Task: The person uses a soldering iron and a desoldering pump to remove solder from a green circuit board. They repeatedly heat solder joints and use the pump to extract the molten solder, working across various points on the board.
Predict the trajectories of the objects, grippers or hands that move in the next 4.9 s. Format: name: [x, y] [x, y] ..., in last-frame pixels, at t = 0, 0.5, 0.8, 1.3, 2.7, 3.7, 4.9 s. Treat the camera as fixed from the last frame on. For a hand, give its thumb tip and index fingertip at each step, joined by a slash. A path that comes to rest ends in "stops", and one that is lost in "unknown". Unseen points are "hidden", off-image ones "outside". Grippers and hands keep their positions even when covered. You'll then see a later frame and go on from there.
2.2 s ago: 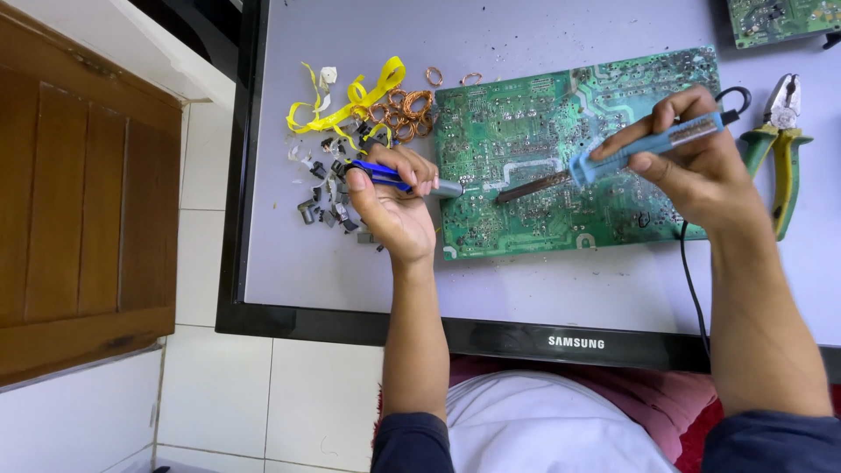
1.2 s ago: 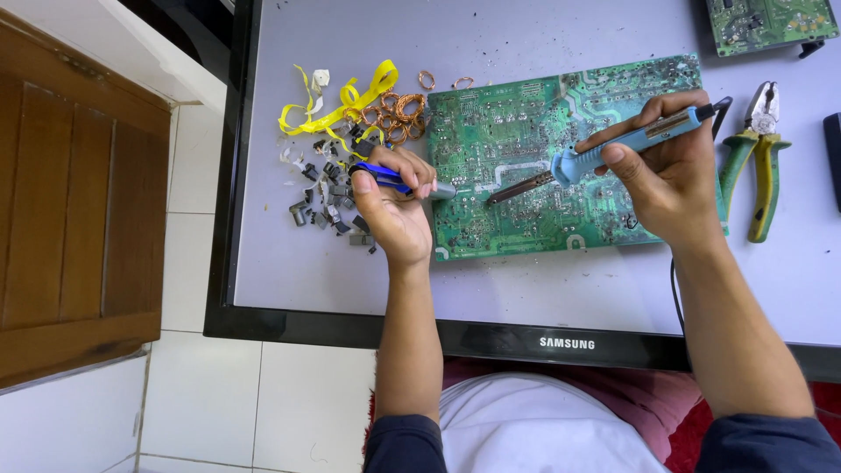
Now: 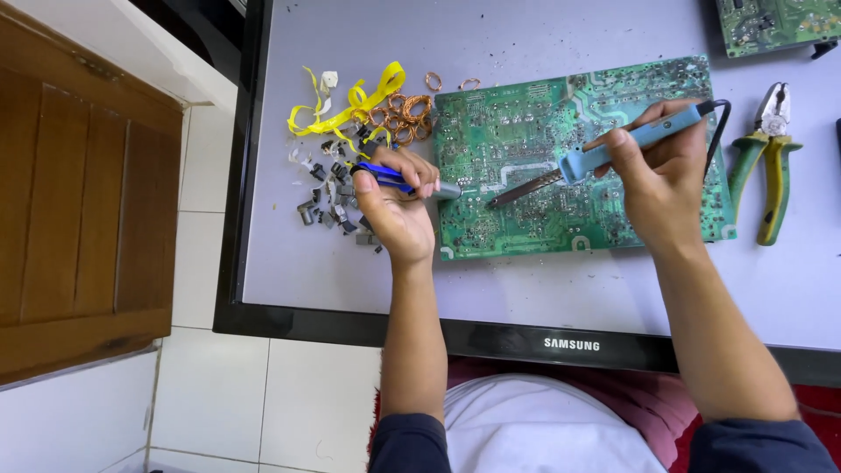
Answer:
light blue soldering iron: [597, 156] [609, 157] [603, 163] [594, 164] [592, 168] [585, 174] [585, 161]
blue and silver desoldering pump: [403, 181] [405, 182] [409, 181] [410, 181] [409, 182] [410, 182] [426, 195]
left hand: [364, 174]/[412, 186] [362, 176]/[413, 186] [365, 175]/[415, 189] [368, 175]/[417, 187] [368, 175]/[418, 187] [371, 175]/[421, 188] [403, 183]/[429, 197]
right hand: [615, 132]/[643, 123] [634, 132]/[668, 125] [623, 141]/[657, 132] [618, 141]/[644, 135] [615, 153]/[648, 142] [605, 144]/[641, 149] [599, 131]/[630, 127]

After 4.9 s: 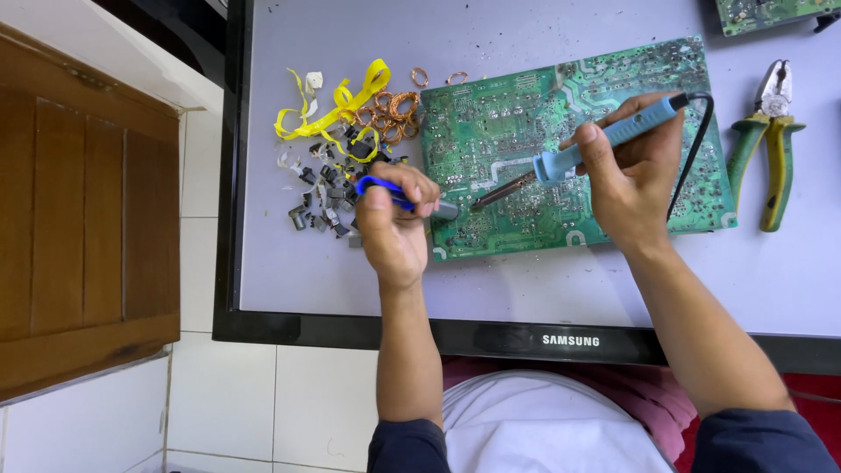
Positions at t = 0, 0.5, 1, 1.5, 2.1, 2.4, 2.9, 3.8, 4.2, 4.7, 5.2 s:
light blue soldering iron: [573, 156] [572, 162] [572, 168] [562, 182] [544, 194] [561, 164] [584, 162] [571, 165] [573, 148] [596, 157] [591, 166]
blue and silver desoldering pump: [409, 200] [427, 191] [410, 184] [399, 185] [410, 183] [404, 183] [398, 189] [402, 192] [416, 184] [429, 184] [432, 188]
large green circuit board: [574, 151] [574, 151] [574, 151] [574, 151] [566, 141] stops
left hand: [384, 189]/[413, 201] [430, 180]/[446, 162] [396, 172]/[419, 164] [384, 171]/[409, 169] [396, 173]/[419, 174] [388, 174]/[412, 173] [381, 179]/[405, 178] [381, 179]/[411, 179] [446, 186]/[428, 168] [457, 184]/[446, 174] [458, 187]/[445, 175]
right hand: [586, 124]/[618, 119] [592, 132]/[618, 129] [591, 141]/[620, 134] [563, 176]/[592, 161] [538, 205]/[556, 178] [557, 148]/[588, 132] [594, 136]/[625, 129] [577, 134]/[611, 129] [584, 103]/[610, 103] [618, 119]/[648, 131] [611, 134]/[634, 136]

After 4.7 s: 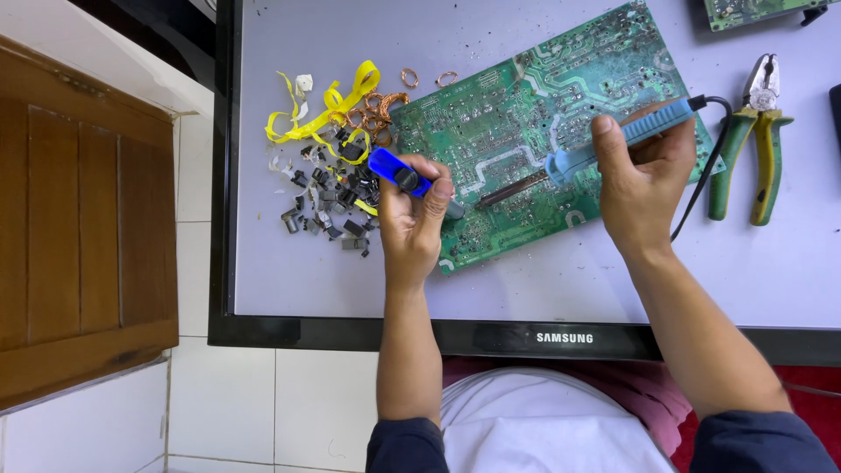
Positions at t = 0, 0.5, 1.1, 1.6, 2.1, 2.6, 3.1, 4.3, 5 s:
light blue soldering iron: [585, 155] [579, 164] [567, 166] [566, 168] [565, 167] [566, 166] [568, 163] [563, 178] [559, 189]
blue and silver desoldering pump: [418, 185] [420, 189] [393, 182] stops
left hand: [445, 185]/[434, 175] [446, 188]/[433, 175] [385, 176]/[406, 176] [368, 176]/[394, 176] [368, 177]/[397, 176] stops
right hand: [605, 117]/[635, 127] [598, 132]/[621, 133] [587, 133]/[609, 130] [584, 141]/[608, 131] [582, 141]/[604, 131] [581, 143]/[605, 132] [581, 140]/[604, 131] [578, 163]/[598, 145] [575, 178]/[605, 160]

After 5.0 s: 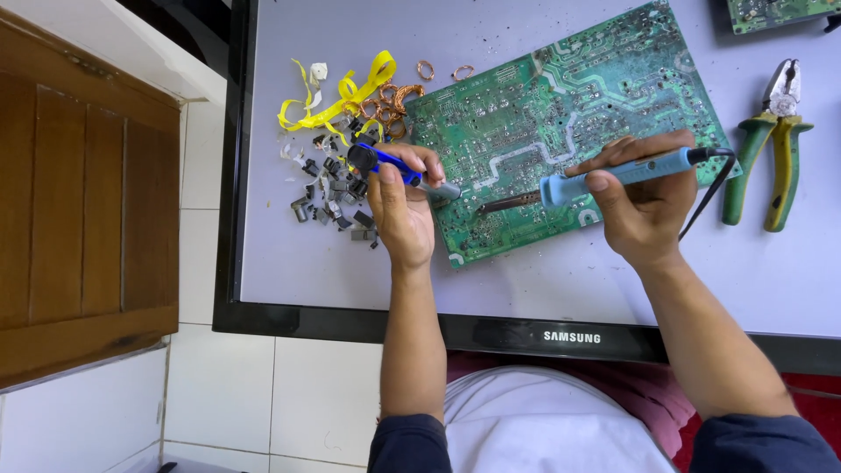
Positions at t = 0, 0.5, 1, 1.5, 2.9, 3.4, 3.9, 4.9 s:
light blue soldering iron: [578, 185] [596, 217] [581, 267] [543, 295] [590, 231] [599, 222] [590, 225] [577, 233]
right hand: [595, 174]/[627, 157] [595, 209]/[634, 208] [575, 264]/[596, 271] [539, 304]/[556, 312] [596, 229]/[615, 229] [605, 211]/[625, 222] [598, 220]/[620, 224] [571, 226]/[597, 242]

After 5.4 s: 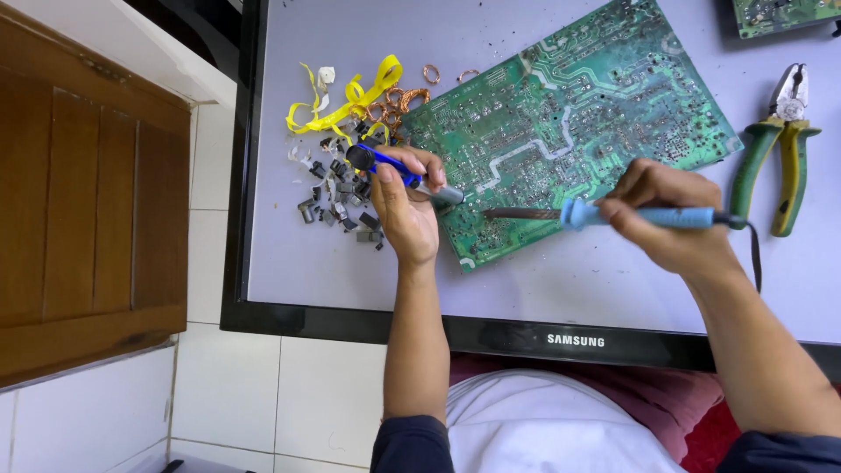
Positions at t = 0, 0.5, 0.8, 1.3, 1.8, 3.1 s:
light blue soldering iron: [601, 214] [595, 202] [592, 202] [587, 169] [573, 129] [542, 97]
blue and silver desoldering pump: [409, 177] [400, 170] [402, 168] [395, 157] [401, 145] [417, 125]
left hand: [384, 169]/[417, 172] [422, 154]/[411, 155] [424, 156]/[411, 154] [391, 139]/[382, 134] [395, 126]/[386, 122] [415, 104]/[411, 104]
right hand: [600, 207]/[630, 220] [599, 183]/[626, 201] [594, 182]/[623, 198] [583, 145]/[609, 158] [565, 94]/[603, 113] [534, 74]/[560, 74]

